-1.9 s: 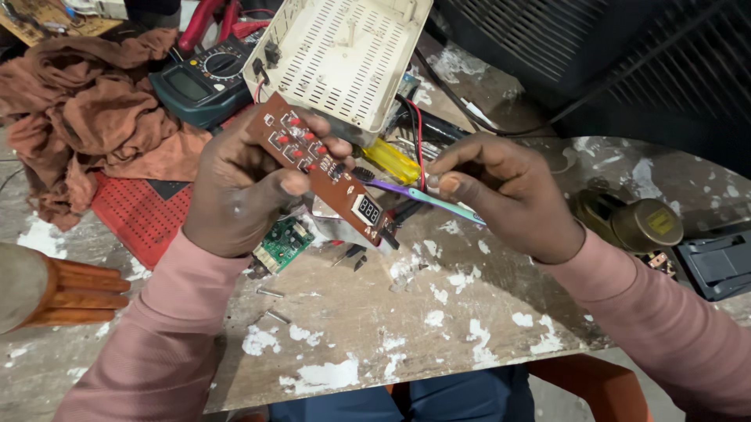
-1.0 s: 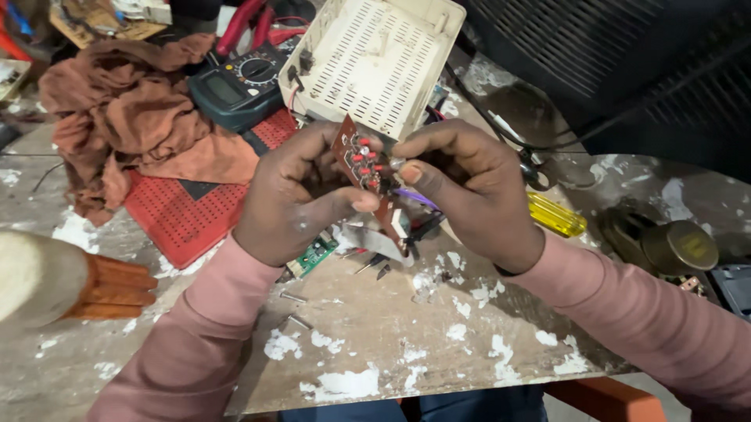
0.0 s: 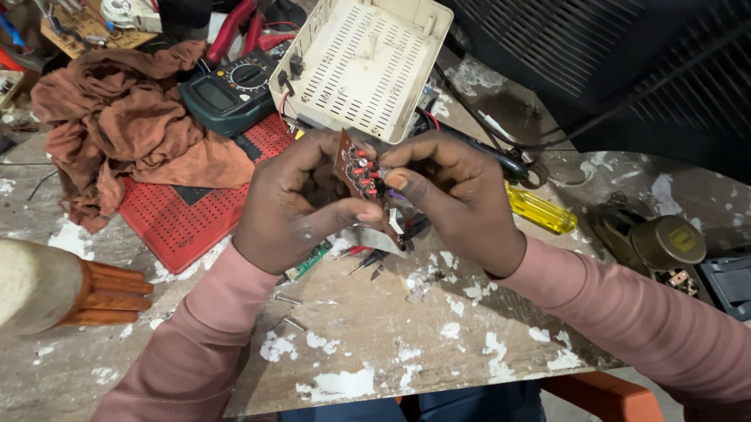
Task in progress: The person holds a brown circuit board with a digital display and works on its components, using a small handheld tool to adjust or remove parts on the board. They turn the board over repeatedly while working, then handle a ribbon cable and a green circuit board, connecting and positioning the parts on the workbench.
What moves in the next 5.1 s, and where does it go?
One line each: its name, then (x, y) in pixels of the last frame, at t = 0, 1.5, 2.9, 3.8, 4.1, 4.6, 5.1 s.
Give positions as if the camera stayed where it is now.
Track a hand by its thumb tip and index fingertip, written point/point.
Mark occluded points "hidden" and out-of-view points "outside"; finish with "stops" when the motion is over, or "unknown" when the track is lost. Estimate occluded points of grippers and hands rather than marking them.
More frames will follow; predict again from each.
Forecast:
small translucent button cap: (384, 173) hidden hidden hidden hidden hidden (419, 142)
left hand: (375, 213)/(369, 157) (385, 219)/(355, 174) (389, 218)/(353, 168) (388, 218)/(350, 175) (387, 224)/(340, 182) (382, 218)/(353, 180) (364, 206)/(343, 154)
right hand: (396, 178)/(390, 164) (394, 186)/(395, 173) (399, 181)/(398, 169) (396, 185)/(395, 174) (385, 189)/(379, 174) (398, 185)/(401, 174) (434, 145)/(423, 133)

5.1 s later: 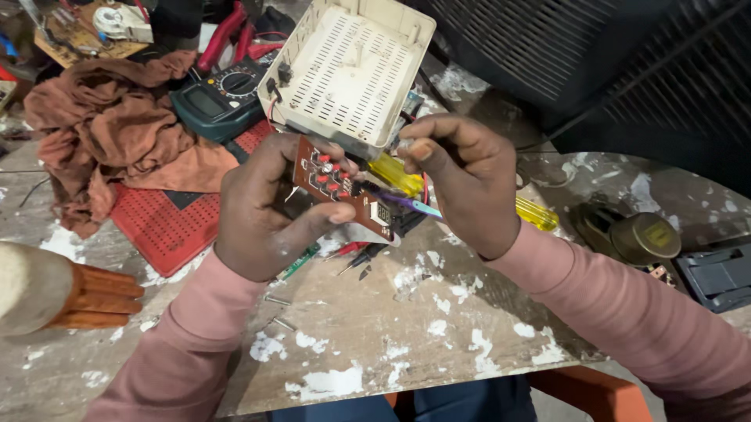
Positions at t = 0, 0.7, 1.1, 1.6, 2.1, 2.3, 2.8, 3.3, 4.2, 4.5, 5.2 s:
brown circuit board with digital display: (341, 191) (348, 190) (352, 190) (356, 190) stops
small translucent button cap: (405, 145) (401, 143) (388, 160) (377, 181) (377, 183) hidden hidden hidden (375, 182) stops
left hand: (351, 208)/(331, 158) (360, 210)/(333, 161) (361, 211)/(346, 167) (371, 218)/(350, 162) (377, 229)/(352, 165) (378, 226)/(350, 164) (381, 227)/(348, 177) (378, 220)/(348, 168) (371, 218)/(346, 164) (373, 217)/(346, 168) (373, 219)/(348, 172)
right hand: (419, 148)/(409, 136) (416, 142)/(406, 134) (401, 162)/(394, 157) (390, 190)/(383, 172) (389, 190)/(384, 177) (388, 190)/(388, 173) (388, 191)/(386, 176) (388, 189)/(384, 169) (387, 179)/(371, 161) (392, 173)/(371, 162) (393, 172)/(372, 163)

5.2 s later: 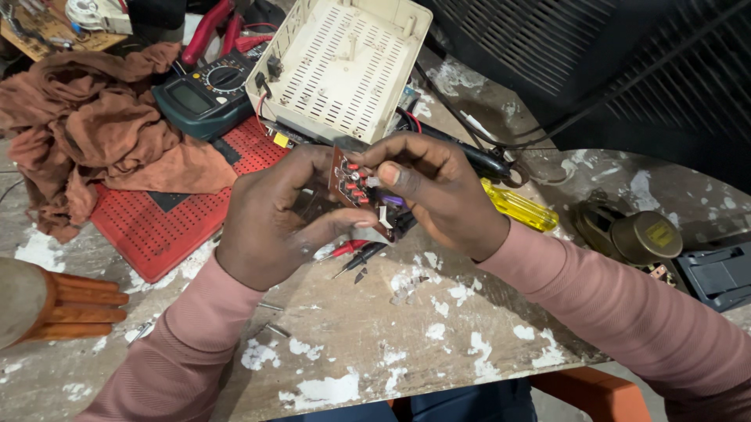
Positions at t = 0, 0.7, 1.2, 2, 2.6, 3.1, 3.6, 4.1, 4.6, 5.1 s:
right hand: (389, 170)/(367, 161) (386, 172)/(366, 161) (383, 174)/(363, 162) (385, 173)/(367, 162) (380, 188)/(378, 172) (380, 185)/(378, 176) (374, 184)/(376, 164) (377, 191)/(380, 165) (378, 184)/(384, 172) (374, 187)/(379, 168)

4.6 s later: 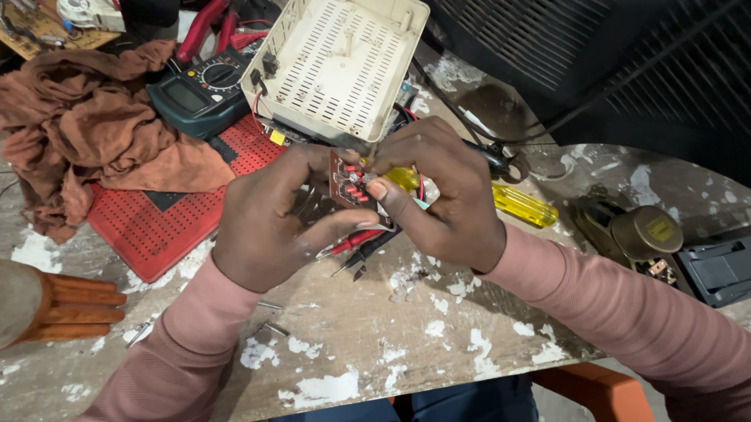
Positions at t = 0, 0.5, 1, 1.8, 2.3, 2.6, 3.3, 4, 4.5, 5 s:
brown circuit board with digital display: (354, 189) (351, 185) (351, 185) (351, 184) (349, 182) (351, 183) (351, 184) (334, 161) (321, 149) (332, 162)
small translucent button cap: (368, 177) (366, 175) (367, 175) (366, 171) (365, 174) (368, 174) (366, 174) (343, 145) (326, 132) (342, 147)
left hand: (372, 220)/(339, 166) (371, 216)/(337, 165) (371, 216)/(337, 166) (368, 209)/(339, 160) (365, 211)/(335, 168) (368, 212)/(337, 168) (368, 215)/(332, 169) (349, 180)/(319, 132) (328, 170)/(300, 122) (349, 184)/(316, 132)
right hand: (377, 182)/(382, 169) (372, 184)/(377, 166) (369, 184)/(377, 167) (382, 171)/(380, 160) (380, 175)/(380, 169) (385, 172)/(383, 165) (381, 174)/(379, 169) (412, 171)/(417, 167) (403, 316)/(395, 308) (409, 251)/(406, 238)

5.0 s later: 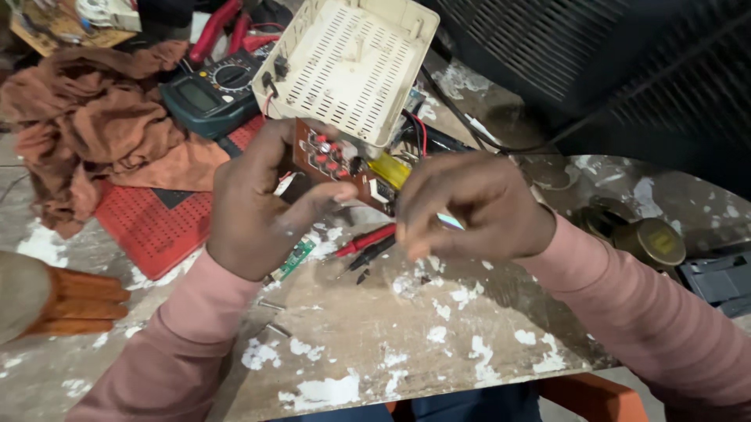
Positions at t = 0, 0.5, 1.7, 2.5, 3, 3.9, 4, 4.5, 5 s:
brown circuit board with digital display: (338, 165) (353, 181) (355, 184) (358, 192) stops
small translucent button cap: (349, 151) (364, 170) (370, 174) (375, 180) stops
left hand: (355, 187)/(324, 135) (369, 211)/(340, 151) (374, 217)/(344, 149) (380, 225)/(355, 159) (377, 222)/(353, 154) (378, 222)/(350, 157) (379, 221)/(350, 159) (379, 225)/(351, 160) (378, 228)/(352, 162)
right hand: (413, 256)/(410, 243) (395, 196)/(397, 165) (383, 201)/(401, 173) (389, 202)/(408, 179) (394, 198)/(396, 187) (391, 199)/(394, 187) (387, 202)/(392, 187) (384, 200)/(390, 192) (383, 199)/(389, 196)

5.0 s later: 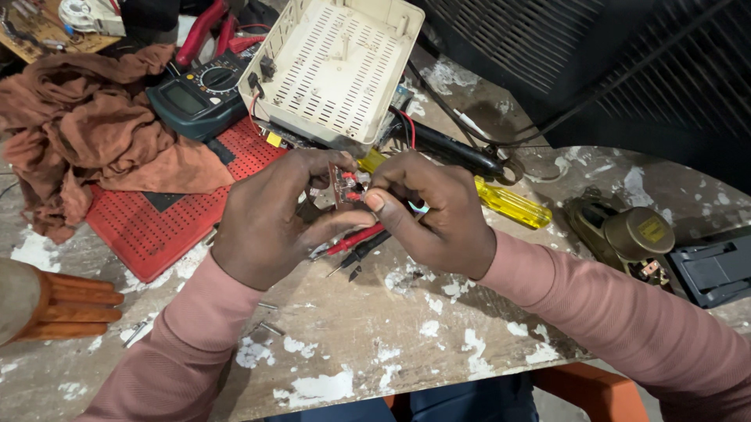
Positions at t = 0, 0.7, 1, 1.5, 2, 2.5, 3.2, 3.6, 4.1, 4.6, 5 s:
right hand: (374, 196)/(380, 193) (389, 181)/(394, 188) (382, 197)/(387, 188) (376, 195)/(384, 190) (378, 188)/(388, 197) (383, 199)/(387, 189) (376, 200)/(382, 189) stops

